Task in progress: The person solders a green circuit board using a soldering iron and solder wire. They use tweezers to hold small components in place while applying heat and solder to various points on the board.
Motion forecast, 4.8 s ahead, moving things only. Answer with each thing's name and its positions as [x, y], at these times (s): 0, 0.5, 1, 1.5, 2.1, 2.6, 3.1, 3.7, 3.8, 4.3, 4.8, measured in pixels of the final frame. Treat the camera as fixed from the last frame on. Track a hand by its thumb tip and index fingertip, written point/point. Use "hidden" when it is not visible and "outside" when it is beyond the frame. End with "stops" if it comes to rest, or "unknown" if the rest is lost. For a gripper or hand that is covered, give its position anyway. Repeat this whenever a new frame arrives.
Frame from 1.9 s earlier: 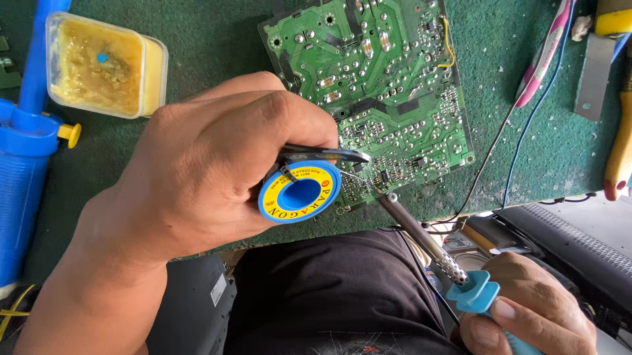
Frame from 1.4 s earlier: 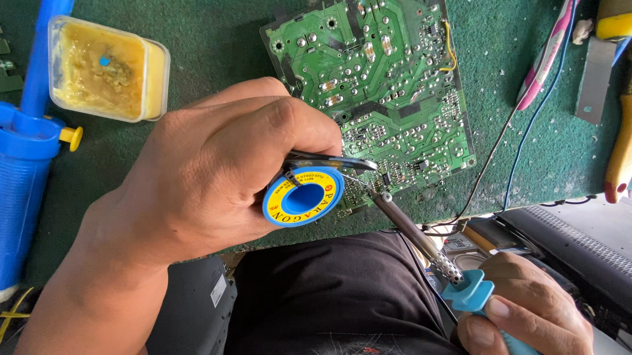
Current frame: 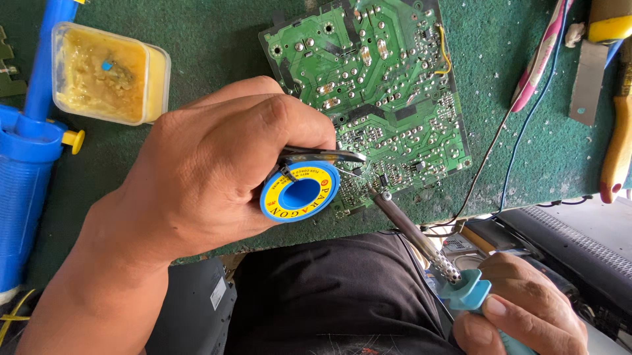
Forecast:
soldering iron with light blue handle: [458, 281] [465, 286] [482, 291] [499, 295] [461, 287] stops
blue and yellow solder wire spool: [299, 191] [298, 192] [299, 199] [297, 205] [303, 211] stops
black metal tweezers: [319, 155] [317, 155] [320, 159] [325, 170] [328, 186] [330, 190] [328, 192] [335, 196] stops
left hand: [303, 142]/[320, 148] [301, 138]/[319, 146] [310, 158]/[321, 157] [314, 166]/[321, 170] [329, 172]/[327, 178] [329, 170]/[327, 183] [328, 169]/[325, 183] [330, 177]/[332, 181] [328, 173]/[331, 182] [328, 170]/[330, 182] [327, 176]/[330, 182]
right hand: [466, 310]/[493, 296] [471, 312]/[487, 308] [625, 328]/[580, 333] [524, 308]/[543, 318] [483, 320]/[501, 301] [479, 323]/[498, 303] [481, 318]/[503, 293] [478, 317]/[500, 300] [479, 316]/[500, 301] [477, 313]/[501, 299] [482, 315]/[506, 298]

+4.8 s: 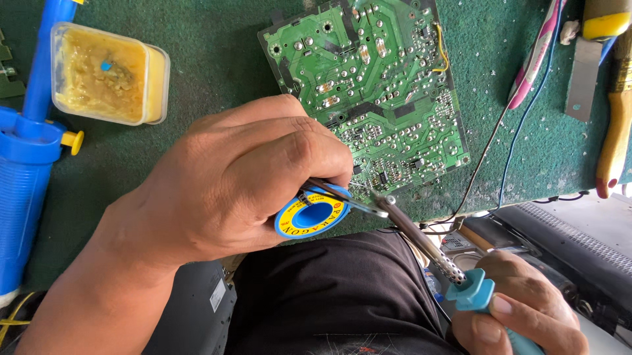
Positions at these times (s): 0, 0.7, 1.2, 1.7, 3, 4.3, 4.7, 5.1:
soldering iron with light blue handle: [462, 282] [477, 289] outside [524, 304] [458, 281] [581, 308] [624, 257] [598, 209]
blue and yellow solder wire spool: [312, 212] [312, 215] [317, 218] [314, 219] [317, 222] [305, 220] [242, 110] [236, 90]
black metal tweezers: [338, 195] [333, 202] [341, 197] [340, 196] [350, 211] [332, 204] [179, 41] [176, 10]
left hand: [333, 175]/[337, 180] [332, 167]/[338, 182] [345, 176]/[342, 187] [337, 178]/[335, 191] [326, 176]/[340, 187] [332, 179]/[331, 184] [308, 105]/[242, 87] [294, 100]/[234, 57]
right hand: [484, 310]/[508, 292] [505, 299]/[498, 322] [541, 334]/[546, 352] [478, 324]/[495, 333] [486, 319]/[495, 302] [609, 325]/[604, 329] outside/[624, 288] outside

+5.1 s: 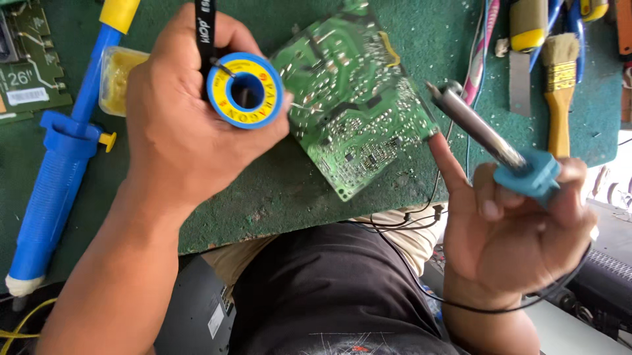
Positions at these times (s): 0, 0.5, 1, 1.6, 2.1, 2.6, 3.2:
soldering iron with light blue handle: [521, 168] [563, 225] [457, 259] [449, 254] stops
blue and yellow solder wire spool: [245, 91] [305, 163] [323, 181] stops
black metal tweezers: [205, 35] [303, 124] [331, 160] [336, 166] stops
green circuit board with yellow jumper wire: [351, 104] [336, 102] stops
left hand: [288, 99]/[244, 66] [325, 162]/[316, 125] [337, 149]/[338, 152] stops
right hand: [577, 195]/[548, 187] [596, 267]/[569, 251] [481, 289]/[491, 276] [473, 282]/[483, 270] [469, 281]/[481, 268] [468, 283]/[477, 267] [471, 279]/[478, 264]

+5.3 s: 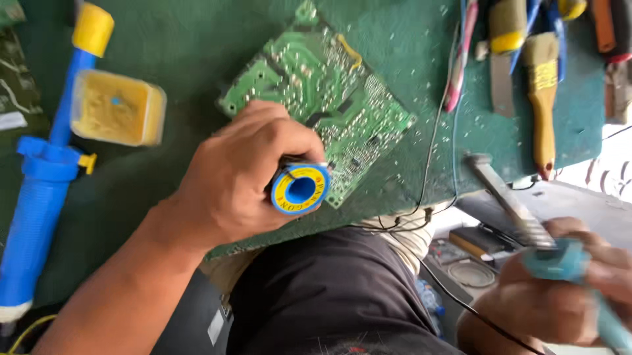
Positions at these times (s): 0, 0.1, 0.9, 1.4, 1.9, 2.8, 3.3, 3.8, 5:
soldering iron with light blue handle: [548, 251] [496, 261] [434, 256] [433, 255] [435, 256] [434, 256] [430, 252] [430, 253] [617, 225]
blue and yellow solder wire spool: [300, 188] [304, 196] [306, 198] [307, 198] [310, 198] [307, 197] [307, 197] [308, 198] [269, 153]
black metal tweezers: [296, 161] [305, 170] [321, 179] [322, 179] [327, 180] [321, 178] [321, 178] [324, 181] [232, 124]
left hand: [326, 176]/[317, 162] [320, 175]/[316, 167] [319, 167]/[314, 170] [318, 164]/[315, 171] [323, 168]/[319, 169] [314, 158]/[313, 168] [316, 161]/[313, 168] [318, 162]/[314, 168] [310, 143]/[272, 117]
right hand: [581, 269]/[592, 289] [529, 289]/[531, 283] [452, 286]/[456, 266] [448, 287]/[454, 266] [453, 292]/[458, 269] [456, 286]/[461, 267] [452, 278]/[454, 262] [452, 282]/[455, 265] [626, 246]/[631, 260]

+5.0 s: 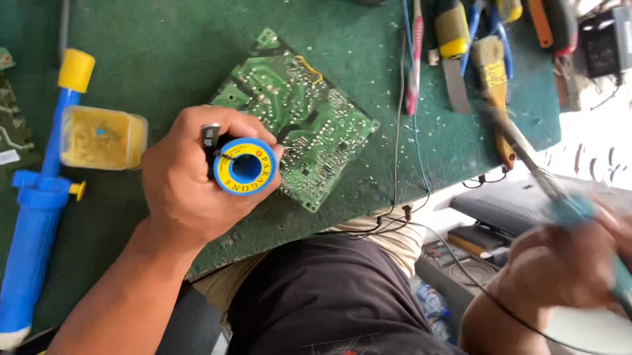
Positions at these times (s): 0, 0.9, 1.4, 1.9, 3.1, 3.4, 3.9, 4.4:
soldering iron with light blue handle: [568, 205] [523, 237] [480, 274] [539, 293] [544, 286] [545, 286] [551, 285] [562, 284]
blue and yellow solder wire spool: [245, 167] [165, 64] [165, 93] stops
black metal tweezers: [209, 143] [133, 12] [193, 208] [172, 198] stops
green circuit board with yellow jumper wire: [294, 120] [279, 119] [300, 141] stops
left hand: [282, 155]/[243, 134] [219, 74]/[144, 55] [205, 222]/[187, 197] [427, 260]/[386, 187] [466, 208]/[425, 136] [468, 207]/[418, 165] [455, 244]/[424, 152] [464, 230]/[416, 141]
right hand: [578, 223]/[583, 235] [551, 253]/[543, 265] [501, 295]/[497, 287] [564, 318]/[557, 318] [562, 310]/[567, 306] [563, 310]/[568, 305] [568, 310]/[575, 305] [580, 312]/[585, 307]

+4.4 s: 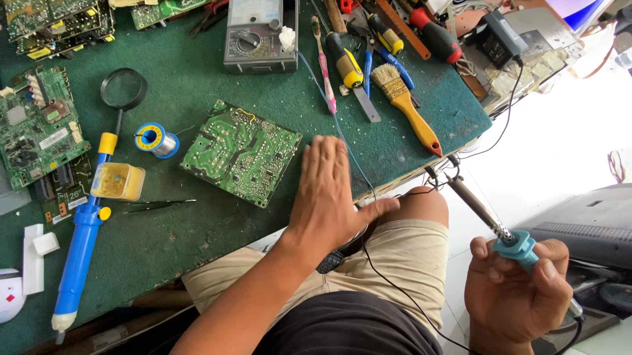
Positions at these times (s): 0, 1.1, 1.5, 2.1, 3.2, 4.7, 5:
soldering iron with light blue handle: [512, 242] [517, 248] [521, 250] [519, 248] [516, 247] [461, 257] [457, 256]
left hand: [394, 204]/[338, 141] [388, 177]/[333, 135] [388, 177]/[333, 144] [384, 181]/[338, 150] [380, 251]/[358, 216] [344, 219]/[375, 195] [336, 222]/[363, 200]
right hand: [543, 269]/[537, 259] [549, 274]/[542, 264] [552, 279]/[548, 266] [550, 274]/[546, 262] [549, 275]/[540, 264] [489, 284]/[487, 269] [478, 292]/[484, 266]

